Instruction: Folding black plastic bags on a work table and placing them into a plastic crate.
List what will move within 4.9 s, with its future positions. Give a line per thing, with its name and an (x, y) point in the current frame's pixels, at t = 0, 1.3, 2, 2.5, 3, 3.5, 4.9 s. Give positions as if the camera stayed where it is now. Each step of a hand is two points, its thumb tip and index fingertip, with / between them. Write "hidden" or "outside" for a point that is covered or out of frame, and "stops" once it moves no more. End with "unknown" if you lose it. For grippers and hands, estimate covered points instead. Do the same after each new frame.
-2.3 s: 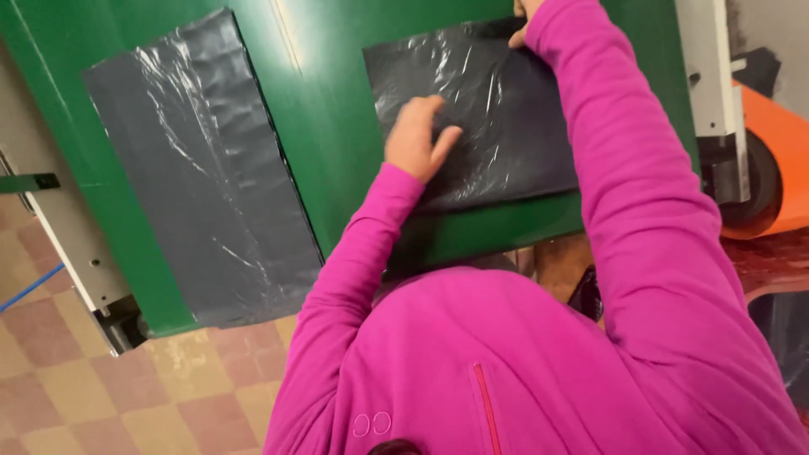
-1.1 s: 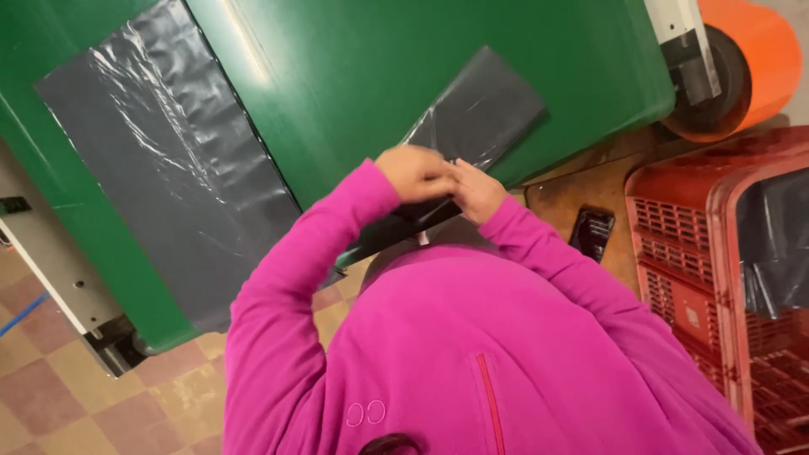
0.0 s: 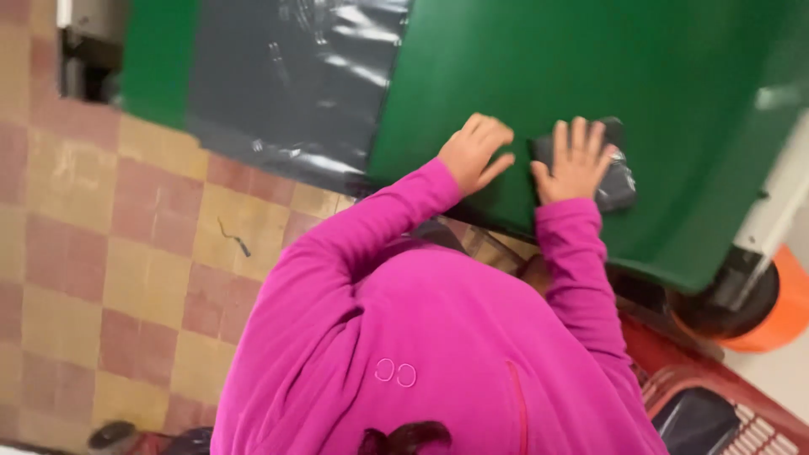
black plastic bag: (592, 167) (519, 171) (519, 171) (519, 171) (519, 171) (519, 171) hidden
black plastic bag: (293, 76) (310, 65) (328, 8) (323, 13) (317, 29) (318, 30) (570, 193)
left hand: (507, 158)/(505, 137) (183, 153)/(187, 149) outside outside outside (236, 54)/(235, 54) (581, 167)/(581, 137)
right hand: (531, 164)/(562, 123) (384, 204)/(402, 168) outside outside (350, 65)/(343, 56) (288, 79)/(275, 45) (592, 221)/(622, 232)

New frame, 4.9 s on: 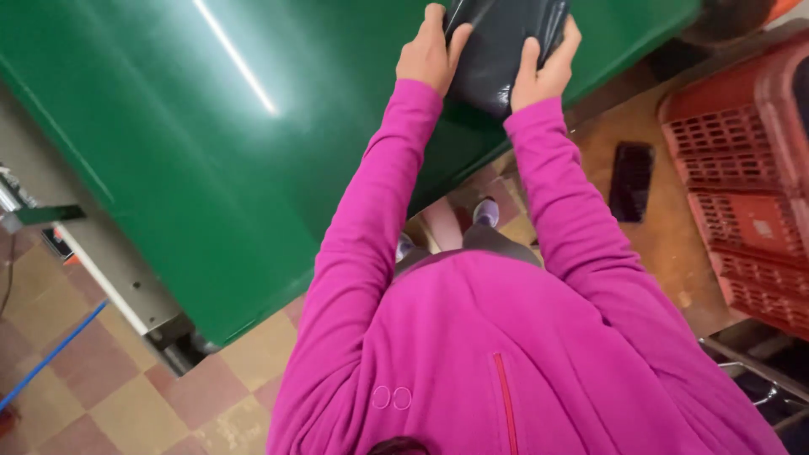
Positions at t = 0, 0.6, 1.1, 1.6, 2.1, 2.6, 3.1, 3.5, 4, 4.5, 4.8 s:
black plastic bag: (499, 48) (495, 43) (654, 80) outside outside outside outside hidden hidden hidden hidden
black plastic bag: hidden hidden hidden hidden hidden (494, 10) (496, 55) (480, 3) outside outside (467, 19)
left hand: (467, 26)/(439, 12) (487, 17)/outside (690, 74)/(737, 39) (634, 162)/(631, 151) (554, 182)/(544, 198) (525, 189)/(519, 145) (531, 183)/(545, 155) (388, 5)/(385, 9) outside (499, 27)/outside (370, 49)/(417, 26)
right hand: (532, 39)/(565, 12) (520, 37)/outside (701, 85)/(736, 30) outside outside (559, 176)/(548, 163) (640, 127)/(648, 107) (586, 17)/outside outside outside outside

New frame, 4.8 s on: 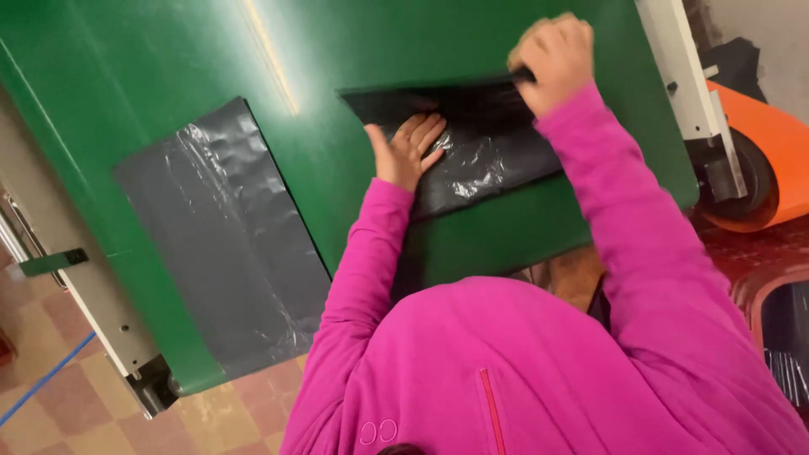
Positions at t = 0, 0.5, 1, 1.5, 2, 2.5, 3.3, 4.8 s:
black plastic bag: (470, 142) (470, 157) (486, 146) (490, 178) (475, 170) (456, 212) stops
black plastic bag: (225, 240) (225, 240) (225, 240) (225, 240) (225, 240) (225, 240) (267, 285) (245, 251)
left hand: (367, 122)/(424, 111) (368, 167)/(356, 155) (480, 181)/(450, 132) (467, 251)/(455, 246) (440, 159)/(426, 161) (338, 264)/(327, 262) (261, 361)/(261, 359) (143, 237)/(197, 217)
right hand: (522, 72)/(521, 70) (550, 176)/(541, 167) (484, 147)/(505, 96) (468, 250)/(455, 225) (501, 178)/(485, 168) (448, 271)/(445, 274) (388, 329)/(390, 318) (261, 229)/(247, 225)

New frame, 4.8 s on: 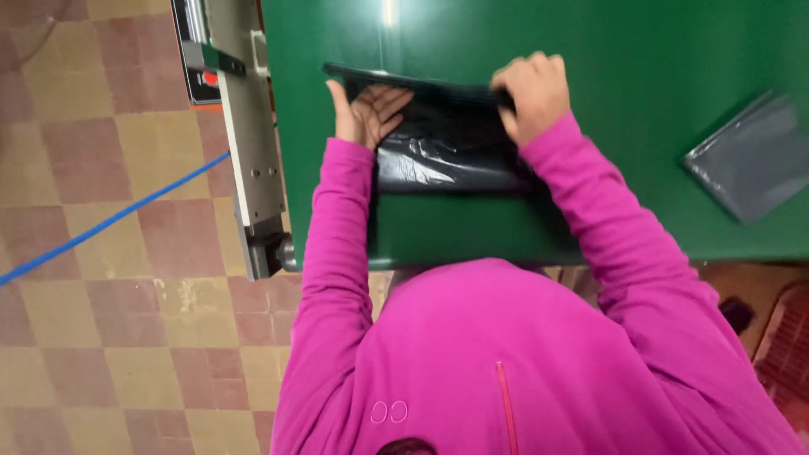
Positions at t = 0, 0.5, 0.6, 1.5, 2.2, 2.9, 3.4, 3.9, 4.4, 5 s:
black plastic bag: (442, 133) (452, 154) (451, 157) (474, 154) (757, 129) (725, 133) outside outside stops
black plastic bag: hidden hidden hidden hidden hidden hidden hidden hidden outside (759, 177)
left hand: (330, 79)/(383, 78) (386, 182)/(354, 144) (385, 194)/(376, 169) (447, 142)/(426, 137) (761, 97)/(728, 90) (759, 119)/(768, 94) outside (759, 329)/(785, 317) (672, 298)/(716, 266) (735, 331)/(763, 321)
right hand: (501, 105)/(498, 92) (508, 194)/(501, 192) (507, 200)/(499, 193) (490, 181)/(477, 175) outside (797, 155)/outside outside outside (697, 318)/(691, 305) outside

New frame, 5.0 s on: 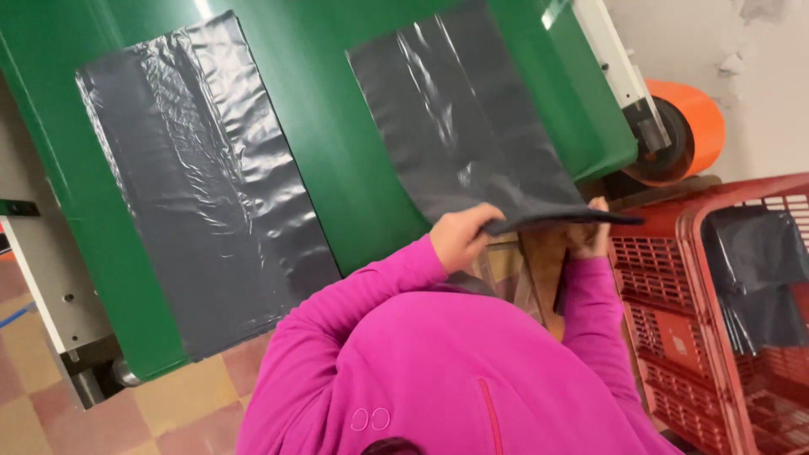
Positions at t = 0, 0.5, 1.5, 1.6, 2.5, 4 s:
black plastic bag: (461, 126) (442, 89) (444, 96) (440, 95) (477, 127) (535, 155)
black plastic bag: (209, 187) (209, 187) (209, 187) (209, 187) (209, 187) (310, 183)
left hand: (491, 237)/(500, 219) (362, 61)/(348, 56) (451, 99)/(450, 82) (443, 90)/(443, 79) (434, 181)/(430, 178) (299, 347)/(280, 326)
right hand: (603, 215)/(593, 213) (515, 98)/(519, 82) (462, 34)/(464, 13) (464, 26)/(465, 9) (473, 185)/(462, 152) (374, 299)/(363, 297)

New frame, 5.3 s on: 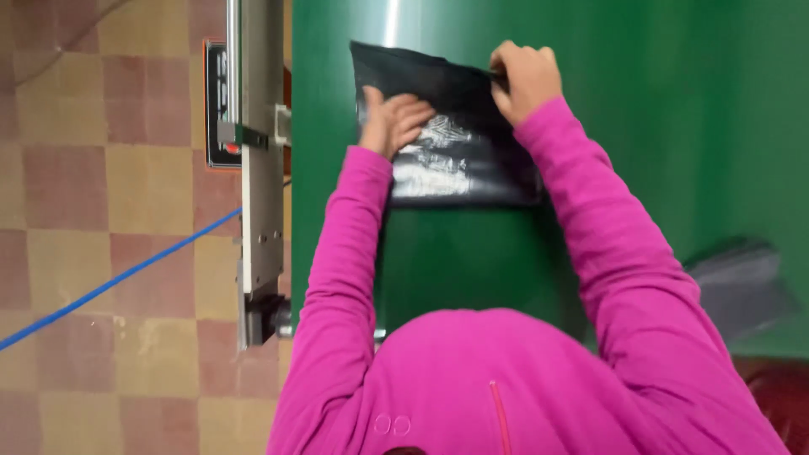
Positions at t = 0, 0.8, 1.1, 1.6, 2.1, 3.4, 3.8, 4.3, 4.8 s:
black plastic bag: (449, 133) (441, 218) (449, 215) (504, 243) (726, 358) outside outside stops
left hand: (380, 90)/(421, 98) (385, 281)/(380, 270) (398, 204)/(402, 212) (497, 244)/(492, 231) (730, 334)/(713, 304) outside outside outside (673, 447)/(685, 426)
right hand: (494, 82)/(495, 68) (393, 297)/(383, 276) (460, 253)/(453, 245) (519, 261)/(516, 250) (750, 378)/(789, 388) outside outside outside outside

